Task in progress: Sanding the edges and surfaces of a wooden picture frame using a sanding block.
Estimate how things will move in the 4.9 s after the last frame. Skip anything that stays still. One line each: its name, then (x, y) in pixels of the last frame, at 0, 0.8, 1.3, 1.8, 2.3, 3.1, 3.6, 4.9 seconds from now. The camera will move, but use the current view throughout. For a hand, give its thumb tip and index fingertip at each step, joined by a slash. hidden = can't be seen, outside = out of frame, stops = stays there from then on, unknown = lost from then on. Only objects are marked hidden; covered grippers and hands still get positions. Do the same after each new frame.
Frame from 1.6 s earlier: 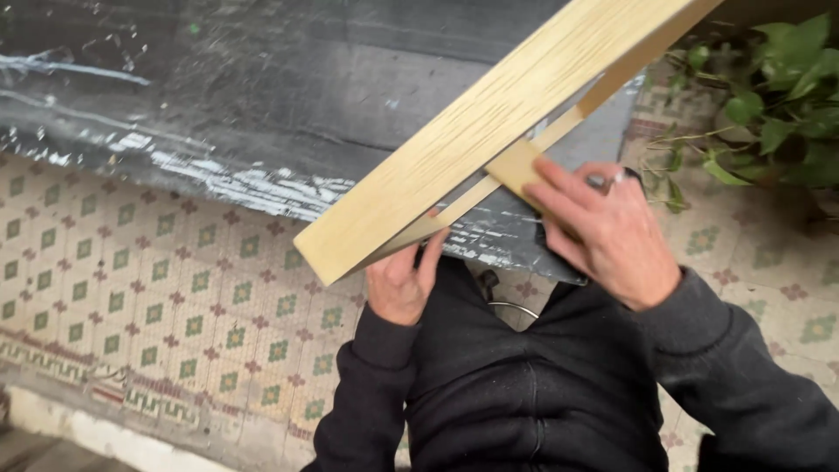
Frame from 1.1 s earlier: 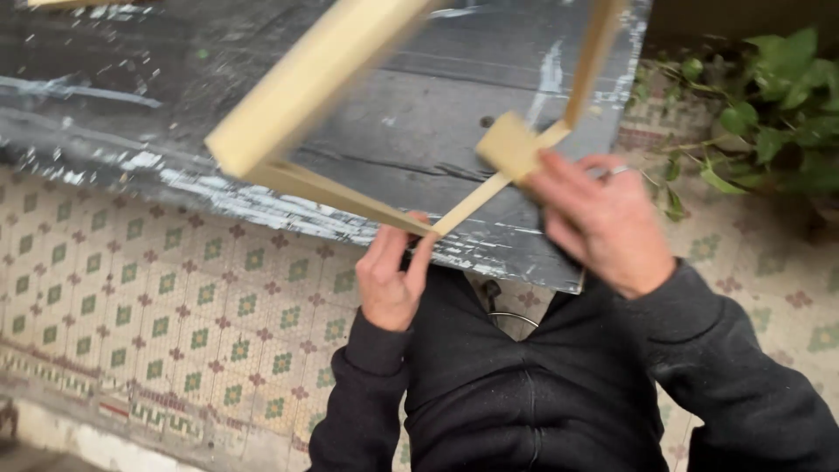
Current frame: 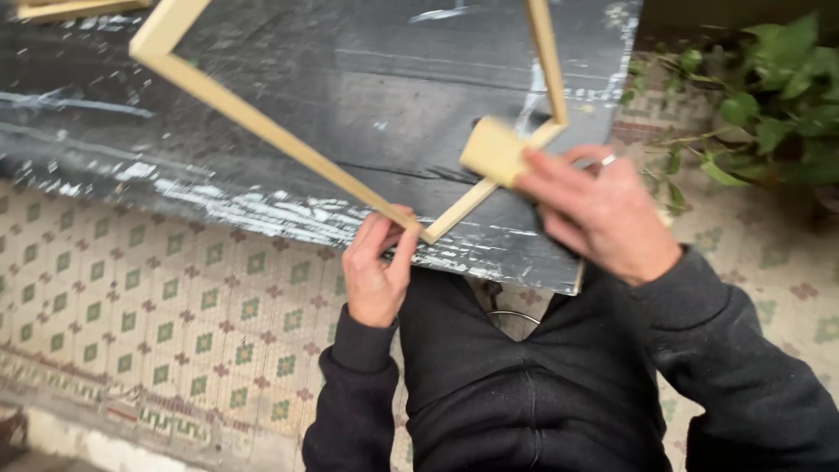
light wooden picture frame: (361, 72) (397, 111) (433, 117) (436, 121) (450, 130) (442, 133) (441, 121) (364, 59)
wooden sanding block: (544, 184) (544, 177) (531, 216) (475, 258) (470, 261) (475, 255) (466, 261) hidden
left hand: (415, 229)/(409, 214) (412, 229)/(404, 212) (413, 231)/(401, 212) (415, 230)/(401, 208) (418, 230)/(405, 207) (415, 222)/(400, 199) (411, 217)/(393, 190) (430, 216)/(418, 203)
right hand: (561, 202)/(544, 167) (549, 212)/(531, 178) (513, 261)/(486, 228) (483, 277)/(462, 243) (470, 271)/(457, 234) (469, 279)/(455, 242) (463, 273)/(449, 236) unknown

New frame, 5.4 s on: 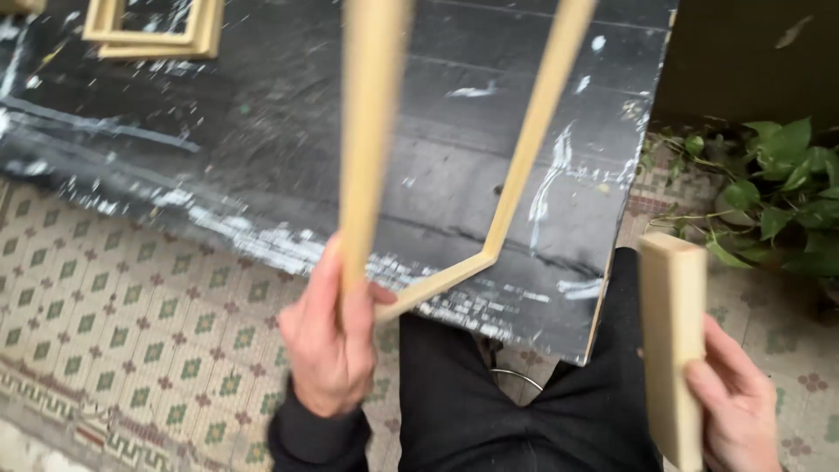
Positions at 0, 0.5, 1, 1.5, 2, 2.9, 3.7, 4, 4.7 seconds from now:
light wooden picture frame: (452, 118) (502, 274) (501, 222) (497, 236) (500, 229) (498, 226) (506, 222) (513, 219) (520, 213)
wooden sanding block: (674, 351) (491, 323) (468, 303) (482, 308) (484, 305) (465, 305) (501, 290) (510, 290) (485, 302)
left hand: (363, 280)/(351, 235) (449, 336)/(409, 271) (412, 316)/(395, 294) stops
right hand: (696, 362)/(688, 313) (476, 333)/(461, 307) (463, 331)/(446, 292) (476, 334)/(455, 300) (475, 336)/(455, 300) (468, 334)/(445, 295) (494, 317)/(473, 286) (498, 314)/(473, 284) (494, 325)/(467, 288)

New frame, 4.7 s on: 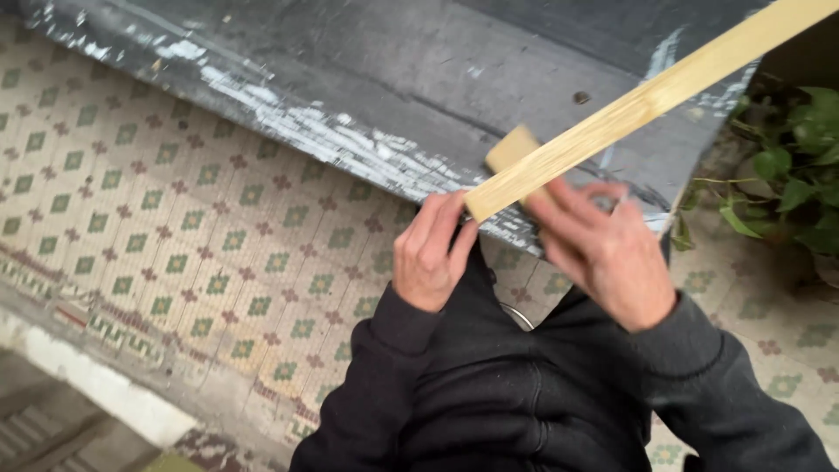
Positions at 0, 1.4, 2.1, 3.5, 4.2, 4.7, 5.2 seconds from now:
light wooden picture frame: (642, 105) (619, 109) (618, 114) (624, 125) (622, 123) (618, 121) (621, 129)
wooden sanding block: (557, 210) (627, 158) (595, 183) (633, 168) (608, 191) (677, 143) (601, 189)
left hand: (476, 217)/(466, 189) (465, 217)/(458, 196) (552, 228)/(519, 172) stops
right hand: (560, 236)/(542, 191) (619, 185)/(608, 138) (591, 217)/(582, 172) (628, 200)/(623, 146) (612, 220)/(602, 166) (651, 182)/(649, 133) (607, 220)/(598, 170)

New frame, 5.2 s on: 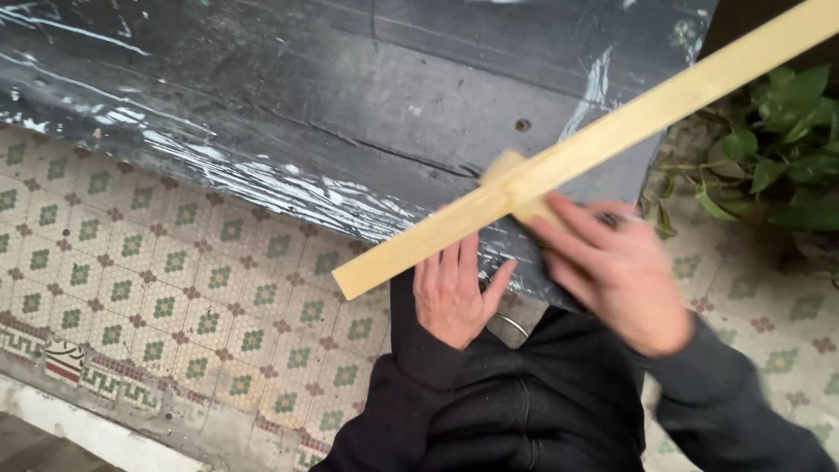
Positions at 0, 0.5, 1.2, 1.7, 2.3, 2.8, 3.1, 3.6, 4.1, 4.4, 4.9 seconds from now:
light wooden picture frame: (564, 160) (564, 148) (561, 154) (561, 142) (550, 148) (546, 140) (550, 144) (549, 142) (561, 145) (524, 128) (490, 97)
wooden sanding block: (551, 223) (628, 165) (599, 184) (643, 158) (621, 175) (654, 162) (642, 163) (652, 163) (637, 166) (649, 163) (671, 170)
left hand: (511, 262)/(469, 215) (512, 262)/(470, 217) (514, 264)/(471, 211) (516, 262)/(476, 212) (518, 263)/(478, 209) (514, 264)/(475, 210) (517, 264)/(480, 208) (514, 265)/(475, 209) (397, 298)/(361, 266) (378, 259)/(376, 234) (364, 219)/(364, 195)
right hand: (561, 252)/(544, 205) (613, 212)/(598, 162) (604, 216)/(591, 168) (628, 197)/(624, 155) (613, 200)/(607, 157) (633, 196)/(632, 151) (629, 197)/(631, 154) (630, 190)/(628, 151) (609, 193)/(614, 147) (623, 196)/(625, 152) (639, 201)/(635, 157)

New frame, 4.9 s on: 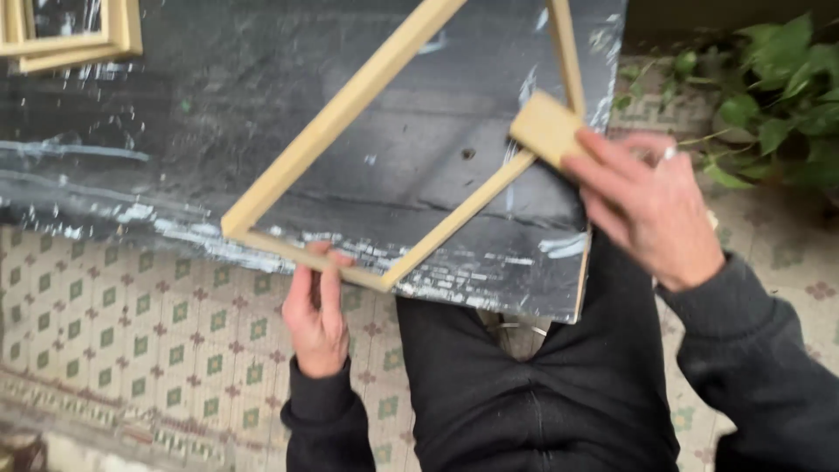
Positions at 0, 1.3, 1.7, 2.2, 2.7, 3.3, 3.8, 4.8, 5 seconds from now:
light wooden picture frame: (419, 138) (398, 139) (413, 145) (400, 153) (406, 158) (398, 171) (382, 180) (385, 194) (398, 185)
wooden sanding block: (596, 170) (568, 188) (574, 166) (505, 251) (486, 232) (453, 267) (463, 287) (419, 319) (412, 313)
left hand: (327, 270)/(324, 247) (323, 263)/(320, 240) (323, 261)/(320, 238) (326, 262)/(320, 237) (328, 265)/(319, 239) (331, 263)/(314, 234) (333, 261)/(312, 232) (339, 257)/(317, 226) (347, 252)/(328, 224)
right hand: (579, 204)/(557, 166) (556, 216)/(533, 179) (559, 202)/(533, 168) (509, 269)/(475, 231) (493, 253)/(457, 224) (452, 289)/(429, 258) (451, 312)/(433, 282) (413, 328)/(403, 299) (411, 328)/(396, 299)

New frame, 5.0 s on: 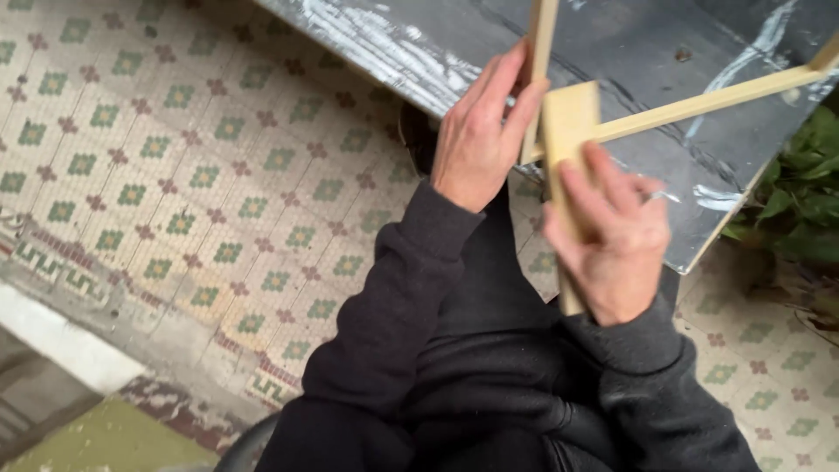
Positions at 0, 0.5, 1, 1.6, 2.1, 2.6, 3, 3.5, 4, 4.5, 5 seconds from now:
light wooden picture frame: (682, 33) (682, 28) (701, 21) (713, 11) (686, 1) (687, 29) outside outside outside (647, 106) (685, 115)
wooden sanding block: (577, 194) (584, 190) (615, 195) (665, 179) (752, 248) (808, 292) (753, 305) (778, 308) (802, 305) (716, 302) (714, 324)
left hand: (532, 94)/(525, 49) (534, 88)/(524, 41) (539, 86)/(528, 36) (539, 81)/(535, 33) (529, 77)/(531, 40) (503, 132)/(496, 94) (511, 102)/(484, 40) (532, 89)/(499, 26) (547, 36)/outside (541, 52)/(540, 12) (690, 272)/(727, 246)
right hand: (557, 212)/(573, 171) (559, 210)/(574, 171) (573, 213)/(593, 169) (623, 194)/(645, 152) unknown

